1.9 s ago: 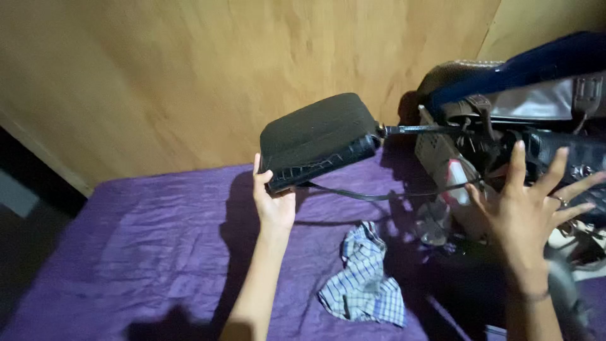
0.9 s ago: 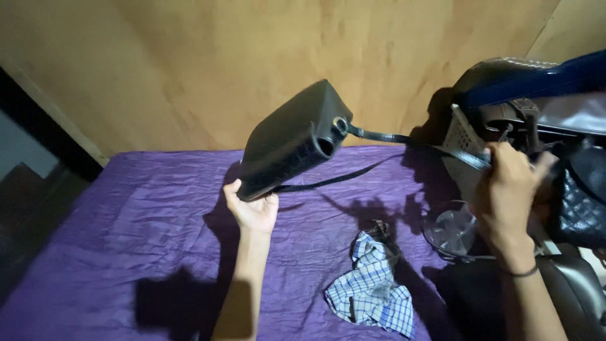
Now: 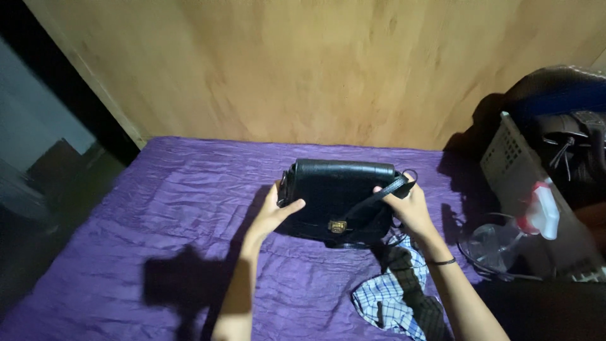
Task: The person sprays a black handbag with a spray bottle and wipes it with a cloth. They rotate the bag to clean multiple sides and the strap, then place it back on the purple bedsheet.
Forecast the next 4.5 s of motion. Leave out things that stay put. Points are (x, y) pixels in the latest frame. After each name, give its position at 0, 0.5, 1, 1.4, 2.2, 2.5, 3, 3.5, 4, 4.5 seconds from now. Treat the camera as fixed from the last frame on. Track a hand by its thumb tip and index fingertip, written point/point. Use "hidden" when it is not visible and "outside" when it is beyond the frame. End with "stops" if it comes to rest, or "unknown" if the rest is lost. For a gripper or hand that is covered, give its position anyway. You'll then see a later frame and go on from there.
clear spray bottle with red and white trigger: (509, 232) (509, 232) (510, 231) (501, 231) (392, 255) (419, 257) (464, 212) (447, 192) stops
left hand: (307, 201)/(290, 176) (308, 185)/(297, 179) (302, 189)/(299, 183) (301, 194)/(297, 183) (299, 196)/(298, 191) (298, 197)/(296, 189) (297, 200)/(298, 195) (298, 200)/(292, 194) (298, 199)/(299, 196) (297, 200)/(297, 190)
right hand: (373, 191)/(386, 184) (413, 264)/(393, 223) (512, 224)/(564, 221) (498, 211)/(511, 202) (388, 256)/(377, 245) (416, 249)/(404, 228) (455, 194)/(481, 179) (431, 183)/(477, 166) (438, 276)/(438, 275) (430, 266)/(429, 268)

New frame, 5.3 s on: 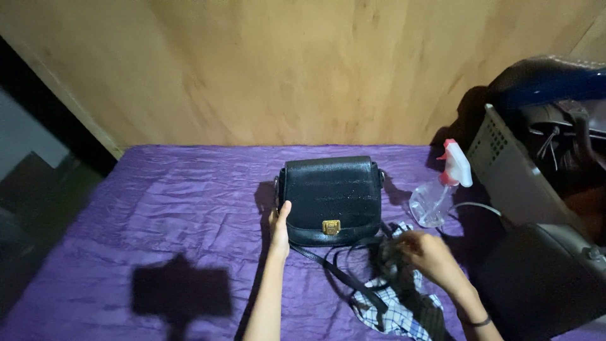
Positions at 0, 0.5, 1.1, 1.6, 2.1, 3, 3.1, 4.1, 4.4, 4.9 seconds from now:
blue and white checkered cloth: (398, 292) (394, 289) (476, 278) (447, 218) (324, 214) (363, 215) (365, 199) (313, 201) (309, 217) (312, 200)
left hand: (288, 203)/(285, 192) (291, 200)/(284, 193) (289, 200)/(288, 194) (289, 199)/(290, 194) (293, 196)/(286, 190) (294, 204)/(291, 192) (295, 206)/(290, 193) (305, 226)/(296, 197) (303, 225)/(298, 203) (299, 226)/(296, 198)
right hand: (403, 251)/(397, 243) (408, 258)/(414, 244) (492, 263)/(496, 232) (463, 198)/(480, 167) (337, 211)/(341, 200) (375, 216)/(397, 173) (377, 205)/(387, 167) (306, 204)/(303, 160) (313, 230)/(293, 203) (309, 189)/(302, 155)

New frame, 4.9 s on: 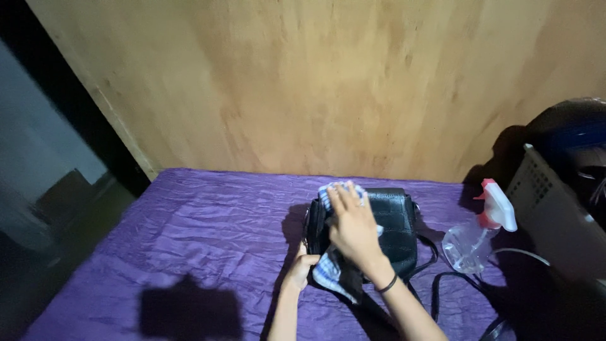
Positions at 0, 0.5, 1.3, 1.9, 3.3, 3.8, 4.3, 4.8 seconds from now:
blue and white checkered cloth: (343, 237) (372, 236) (392, 239) (359, 233) (358, 227) (361, 251) (352, 244) (365, 226)
right hand: (336, 224)/(330, 188) (359, 233)/(361, 200) (376, 235)/(381, 206) (350, 248)/(334, 210) (340, 227)/(329, 197) (333, 253)/(330, 224) (322, 242)/(323, 214) (336, 221)/(335, 196)

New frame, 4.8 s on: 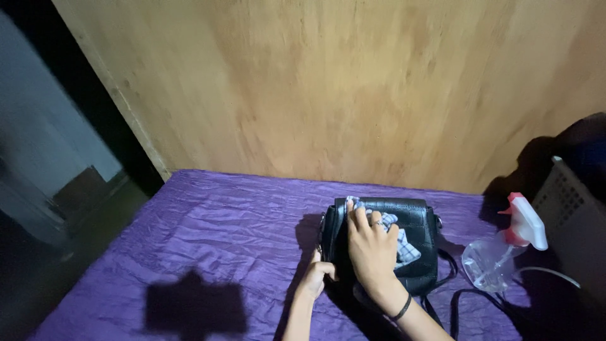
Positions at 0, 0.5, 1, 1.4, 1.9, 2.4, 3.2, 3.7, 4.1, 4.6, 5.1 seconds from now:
blue and white checkered cloth: (381, 236) (388, 263) (387, 255) (384, 240) (378, 260) (383, 277) (381, 289) (378, 265) (382, 281) (387, 254) (387, 293)
left hand: (333, 276)/(334, 243) (334, 278)/(333, 243) (334, 276)/(334, 244) (333, 276)/(332, 243) (334, 274)/(333, 250) (335, 274)/(332, 253) (332, 274)/(337, 248) (332, 272)/(332, 255) (331, 272)/(331, 250) (334, 271)/(334, 243) (345, 256)/(339, 235)
right hand: (351, 230)/(350, 204) (359, 256)/(355, 229) (365, 254)/(352, 224) (360, 236)/(350, 208) (351, 260)/(342, 232) (354, 282)/(347, 249) (352, 295)/(346, 267) (347, 265)/(348, 238) (355, 299)/(352, 245) (362, 253)/(363, 236) (363, 302)/(355, 274)

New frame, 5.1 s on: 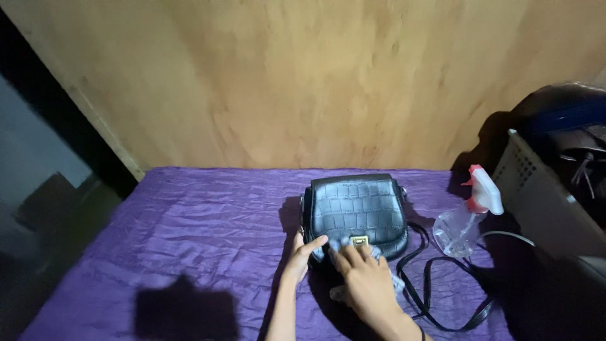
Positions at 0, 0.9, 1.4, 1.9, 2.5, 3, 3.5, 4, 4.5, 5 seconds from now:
blue and white checkered cloth: (366, 267) (382, 245) (398, 243) (386, 208) (391, 253) (338, 210) (363, 225) (378, 224) (340, 217) (356, 230)
left hand: (326, 237)/(319, 218) (327, 243)/(319, 215) (329, 245)/(319, 217) (327, 251)/(320, 221) (327, 251)/(318, 221) stops
right hand: (345, 278)/(336, 252) (375, 256)/(361, 224) (397, 249)/(391, 228) (369, 210)/(373, 179) (397, 275)/(377, 251) (319, 215)/(318, 185) (354, 180)/(362, 185) (383, 174)/(390, 186) (320, 183)/(327, 192) (336, 190)/(341, 183)

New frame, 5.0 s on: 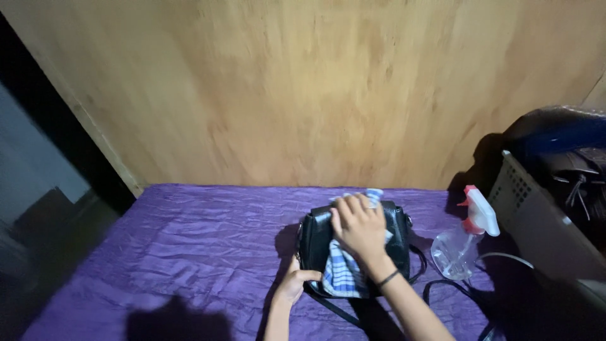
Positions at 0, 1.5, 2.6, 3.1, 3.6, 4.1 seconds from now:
blue and white checkered cloth: (351, 251) (353, 274) (386, 295) (378, 278) (396, 284) (398, 251)
right hand: (331, 210)/(336, 203) (343, 301)/(330, 272) (362, 300)/(357, 280) (364, 299)/(348, 273) (395, 297)/(375, 278) (392, 254)/(395, 217)

